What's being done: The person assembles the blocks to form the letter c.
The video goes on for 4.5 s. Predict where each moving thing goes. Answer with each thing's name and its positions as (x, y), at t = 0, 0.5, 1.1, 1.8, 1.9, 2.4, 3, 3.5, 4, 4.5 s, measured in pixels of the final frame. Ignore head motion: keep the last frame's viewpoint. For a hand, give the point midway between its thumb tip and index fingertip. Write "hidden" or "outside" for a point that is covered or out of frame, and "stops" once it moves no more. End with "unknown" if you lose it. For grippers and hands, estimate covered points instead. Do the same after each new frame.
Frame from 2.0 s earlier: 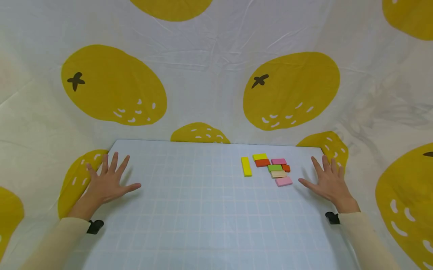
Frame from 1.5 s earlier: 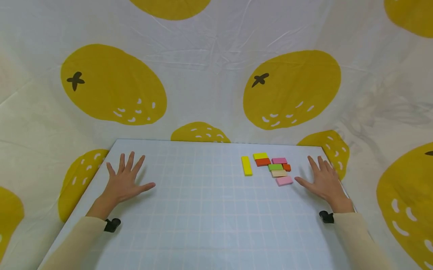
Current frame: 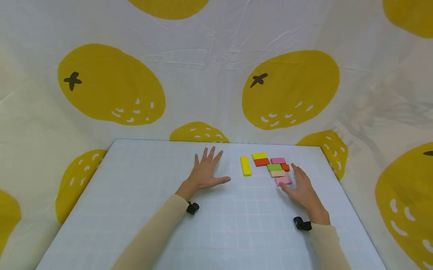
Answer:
long yellow block: (246, 166) (246, 166) (246, 166) (247, 166) (246, 166) (244, 167) (238, 169) (234, 172) (226, 172) (221, 175)
light pink block: (283, 180) (283, 180) (283, 180) (283, 180) (283, 180) (283, 180) (283, 181) (281, 182) (275, 184) (266, 185)
right hand: (287, 175) (285, 176) (286, 177) (286, 178) (286, 178) (284, 179) (284, 182) (282, 183) (275, 184) (268, 187)

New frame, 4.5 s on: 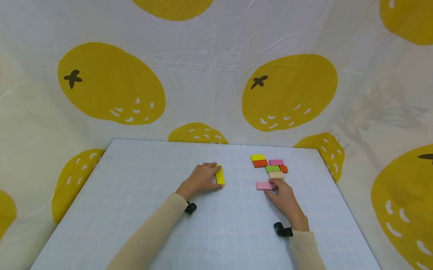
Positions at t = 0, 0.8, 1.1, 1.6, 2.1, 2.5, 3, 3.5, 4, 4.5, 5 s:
long yellow block: (220, 175) (208, 177) (204, 178) (199, 179) (198, 182) (199, 184) (199, 186) (200, 182) stops
light pink block: (265, 186) (257, 187) (252, 187) (243, 190) (231, 194) (228, 194) (225, 196) (221, 195) (215, 195) (209, 197) (207, 198)
left hand: (221, 178) (209, 179) (205, 181) (200, 182) (199, 185) (200, 188) (200, 189) (200, 185) (200, 182) stops
right hand: (266, 188) (258, 191) (254, 191) (244, 195) (232, 199) (229, 200) (225, 201) (221, 201) (216, 201) (209, 202) (207, 204)

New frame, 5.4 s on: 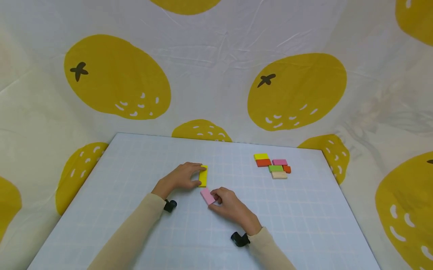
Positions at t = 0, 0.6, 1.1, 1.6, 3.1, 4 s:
right hand: (208, 203) (207, 202) (206, 202) (209, 199) (258, 157) (255, 157)

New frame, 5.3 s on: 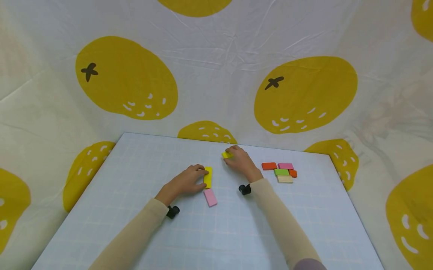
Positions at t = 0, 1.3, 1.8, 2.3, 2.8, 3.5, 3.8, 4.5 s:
short yellow block: (227, 155) (217, 160) stops
right hand: (224, 156) (216, 159) (215, 161) (212, 162) (211, 163) (211, 162) (211, 162) (239, 157)

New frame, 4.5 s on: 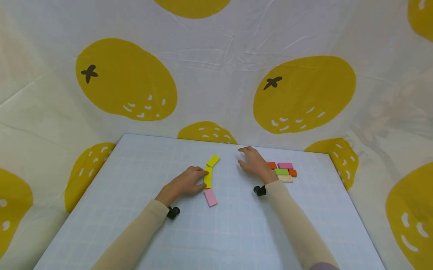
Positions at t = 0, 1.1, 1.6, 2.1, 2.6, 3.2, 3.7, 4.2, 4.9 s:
red rectangular block: (271, 165) (269, 165) (270, 165) (269, 165) (269, 165) (266, 165) (263, 171) (257, 180) (244, 195)
right hand: (238, 157) (269, 166) (268, 166) (267, 166) (267, 166) (264, 166) (260, 171) (254, 181) (240, 198)

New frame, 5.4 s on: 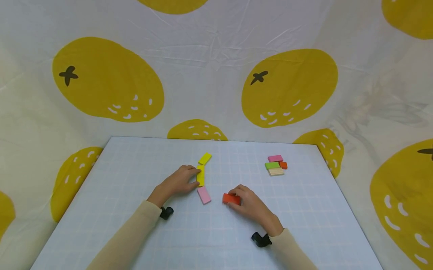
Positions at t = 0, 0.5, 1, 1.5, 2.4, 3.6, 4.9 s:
red rectangular block: (231, 200) (227, 203) (226, 203) (222, 205) (217, 207) stops
right hand: (227, 202) (223, 205) (221, 207) (217, 207) (213, 210) (211, 210) (271, 172)

